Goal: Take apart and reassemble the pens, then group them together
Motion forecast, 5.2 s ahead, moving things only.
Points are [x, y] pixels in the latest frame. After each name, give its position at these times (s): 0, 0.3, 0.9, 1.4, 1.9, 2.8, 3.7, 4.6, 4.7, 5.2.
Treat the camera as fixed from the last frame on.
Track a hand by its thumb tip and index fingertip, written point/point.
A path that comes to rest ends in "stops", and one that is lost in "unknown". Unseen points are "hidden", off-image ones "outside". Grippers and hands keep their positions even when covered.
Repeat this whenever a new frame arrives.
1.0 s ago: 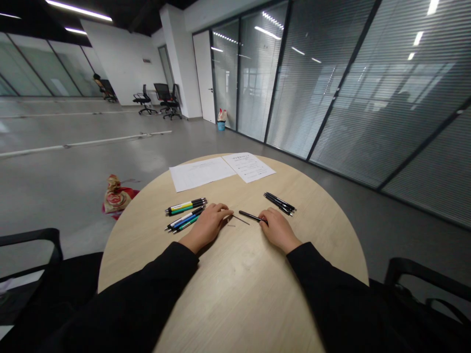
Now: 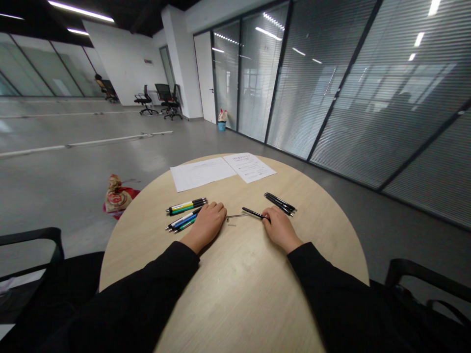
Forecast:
black pen: [255, 214] [259, 211] [259, 212] [254, 213] [259, 205] [264, 202] [256, 207] [251, 213] stops
thin pen refill: [235, 216] [232, 211] [232, 211] [230, 207] [241, 188] hidden hidden hidden hidden hidden
small pen spring: [232, 225] [232, 225] [232, 225] [232, 225] [232, 225] hidden hidden [233, 212] stops
left hand: [225, 214]/[224, 218] [222, 212]/[222, 216] [220, 212]/[222, 216] [221, 209]/[225, 204] [229, 218]/[231, 218] [234, 225]/[233, 227] [228, 216]/[231, 217] stops
right hand: [265, 218]/[262, 218] [269, 216]/[266, 216] [270, 216]/[265, 215] [265, 217]/[260, 216] [268, 214]/[263, 212] [265, 212]/[263, 209] [264, 214]/[260, 212] [262, 216]/[258, 216] stops

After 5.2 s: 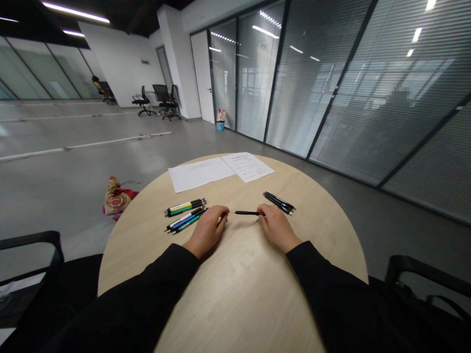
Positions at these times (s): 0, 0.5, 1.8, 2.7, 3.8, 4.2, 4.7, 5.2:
left hand: [226, 216]/[230, 215] [228, 217]/[231, 218] [230, 219]/[231, 219] [228, 223]/[231, 228] [224, 207]/[216, 226] [224, 207]/[219, 230] stops

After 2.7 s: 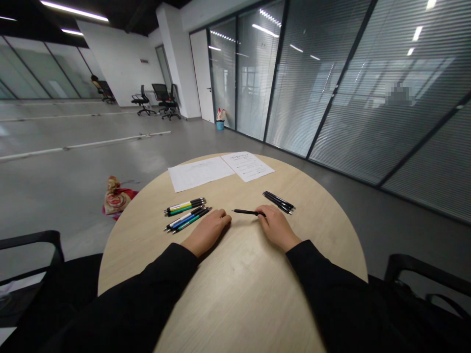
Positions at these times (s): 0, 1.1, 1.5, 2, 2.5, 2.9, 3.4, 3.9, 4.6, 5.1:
left hand: [228, 222]/[230, 227] [224, 207]/[216, 225] [224, 206]/[218, 229] [226, 208]/[221, 230] [227, 209]/[220, 228] [231, 212]/[222, 225] [232, 213]/[221, 228] [230, 211]/[221, 227] [235, 221]/[228, 218] [228, 208]/[223, 230]

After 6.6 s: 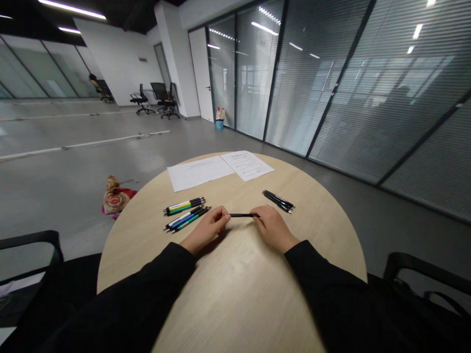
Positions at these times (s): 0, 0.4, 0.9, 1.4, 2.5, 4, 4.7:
black pen: [243, 215] [242, 215] [243, 215] [243, 215] [239, 216] [233, 216] [232, 217]
small metal pen tip: hidden [227, 215] [227, 214] hidden hidden [230, 197] [229, 199]
left hand: [234, 216]/[226, 222] [229, 208]/[225, 229] [234, 218]/[228, 220] [231, 212]/[224, 231] [226, 208]/[221, 223] [236, 217]/[236, 225] [236, 216]/[232, 227]
right hand: [255, 217]/[249, 217] [254, 217]/[249, 217] [254, 217]/[249, 217] [255, 217]/[249, 217] [250, 223]/[245, 218] [234, 247]/[234, 246] [235, 246]/[232, 245]

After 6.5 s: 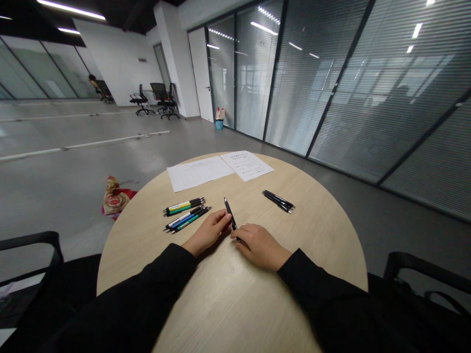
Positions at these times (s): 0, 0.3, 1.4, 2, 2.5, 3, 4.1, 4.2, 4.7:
black pen: [232, 218] [233, 220] [270, 204] [272, 202] [273, 202] stops
small metal pen tip: [225, 199] [224, 202] [259, 197] hidden hidden hidden hidden hidden hidden
left hand: [235, 215]/[230, 227] [236, 217]/[231, 228] [238, 221]/[233, 228] [238, 222]/[233, 228] [238, 222]/[233, 229] [226, 217]/[225, 220] [199, 210]/[203, 204] stops
right hand: [237, 244]/[232, 240] [239, 241]/[235, 238] [280, 209]/[275, 208] [282, 209]/[278, 207] [284, 208]/[279, 207] [265, 214]/[263, 213] [258, 220]/[256, 222] stops

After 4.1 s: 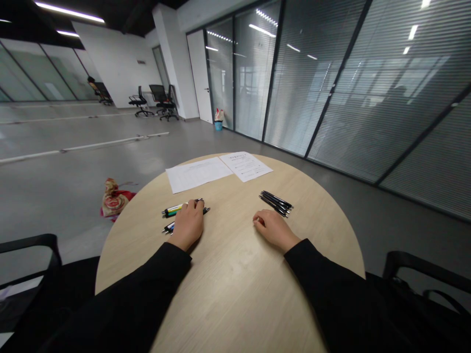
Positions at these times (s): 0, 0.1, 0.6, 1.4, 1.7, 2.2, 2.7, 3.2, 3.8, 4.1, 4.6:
white pen with black grip: [171, 226] [171, 226] [171, 226] [172, 232] [173, 230] [197, 224] [236, 216] [241, 223] [243, 221] stops
blue pen with black grip: hidden hidden hidden hidden [174, 225] [184, 214] stops
left hand: [198, 211]/[202, 206] [197, 212]/[202, 205] [198, 212]/[203, 205] [203, 211]/[207, 210] [204, 211]/[209, 208] [215, 212]/[223, 208] [233, 227]/[239, 224] [234, 229]/[240, 226] [231, 223]/[230, 223] stops
right hand: [257, 221]/[255, 223] [257, 221]/[255, 223] [256, 222]/[254, 224] [255, 222]/[254, 225] [255, 222]/[253, 225] [255, 222]/[253, 224] [253, 220]/[250, 201] [245, 228]/[244, 227] [248, 225]/[248, 225] [250, 223]/[248, 222] [252, 221]/[249, 221]

